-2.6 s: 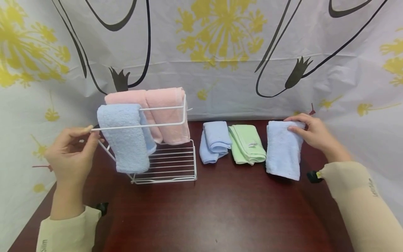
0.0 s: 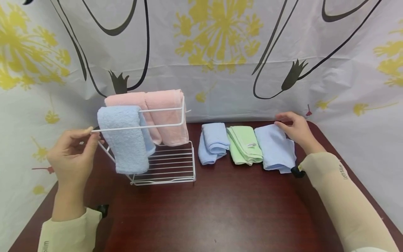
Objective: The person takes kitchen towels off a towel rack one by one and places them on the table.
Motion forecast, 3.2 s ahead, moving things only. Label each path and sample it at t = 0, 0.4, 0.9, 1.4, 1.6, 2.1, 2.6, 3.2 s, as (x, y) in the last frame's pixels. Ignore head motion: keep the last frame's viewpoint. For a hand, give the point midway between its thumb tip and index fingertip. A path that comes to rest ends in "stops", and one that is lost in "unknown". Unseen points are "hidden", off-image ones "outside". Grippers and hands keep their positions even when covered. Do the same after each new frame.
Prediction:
right hand: (279, 120) (265, 117) (241, 105) (210, 103) (197, 103) (162, 105) (137, 105) (122, 110)

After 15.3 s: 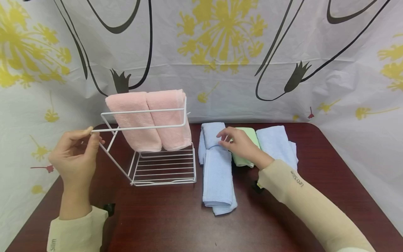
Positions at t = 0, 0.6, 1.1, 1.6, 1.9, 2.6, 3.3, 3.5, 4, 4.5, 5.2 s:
pink towel: (170, 120) (170, 120) (170, 120) (170, 120) (169, 120) (173, 118) (169, 113) (169, 112) (171, 101) (176, 95) (188, 85)
right hand: (222, 140) (207, 107) (186, 89) (171, 93) (164, 95) (171, 95) (169, 90) (170, 88) (176, 75) (186, 71) (211, 64)

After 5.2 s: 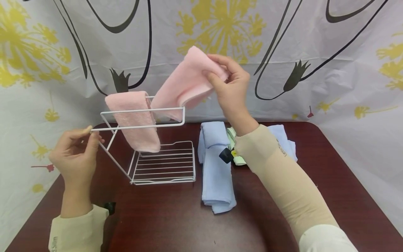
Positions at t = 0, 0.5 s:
pink towel: (187, 84) (199, 77)
right hand: (210, 63) (227, 59)

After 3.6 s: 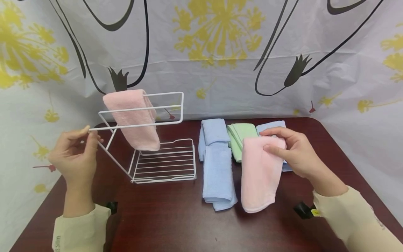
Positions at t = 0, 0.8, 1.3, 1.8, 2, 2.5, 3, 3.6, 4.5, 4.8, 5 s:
pink towel: (261, 173) (252, 175) (249, 174) (248, 177) stops
right hand: (266, 142) (253, 146) (249, 145) (249, 147) (248, 148) (247, 149) (251, 146) (257, 131) (233, 112) (217, 111) (210, 110)

